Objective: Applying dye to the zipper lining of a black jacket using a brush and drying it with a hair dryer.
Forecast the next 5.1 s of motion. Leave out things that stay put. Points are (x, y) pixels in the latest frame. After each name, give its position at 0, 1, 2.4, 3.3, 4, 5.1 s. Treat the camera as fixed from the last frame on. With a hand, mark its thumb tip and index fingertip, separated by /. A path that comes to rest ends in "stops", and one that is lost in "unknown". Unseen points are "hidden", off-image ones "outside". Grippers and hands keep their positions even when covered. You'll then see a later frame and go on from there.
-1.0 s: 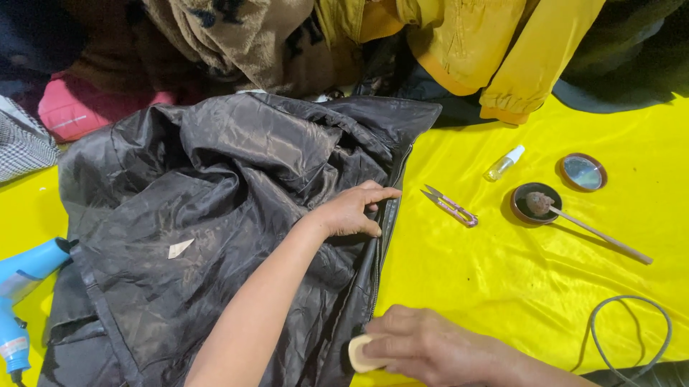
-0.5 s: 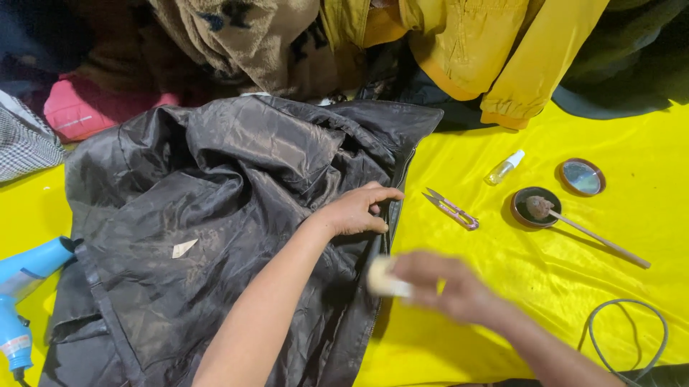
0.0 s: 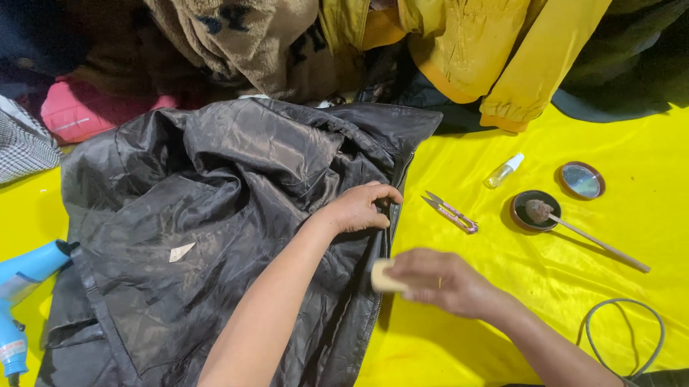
small beige wax block: (385, 275) (404, 193) (375, 204) (392, 167) (471, 160) (391, 231)
left hand: (386, 227)/(399, 204) (405, 235)/(392, 215) (359, 273)/(328, 216) (361, 275)/(331, 213) (343, 257)/(337, 208) (378, 279)/(373, 273)
right hand: (404, 294)/(390, 276) (416, 211)/(403, 192) (384, 222)/(373, 191) (396, 183)/(389, 161) (462, 178)/(459, 149) (397, 247)/(385, 214)

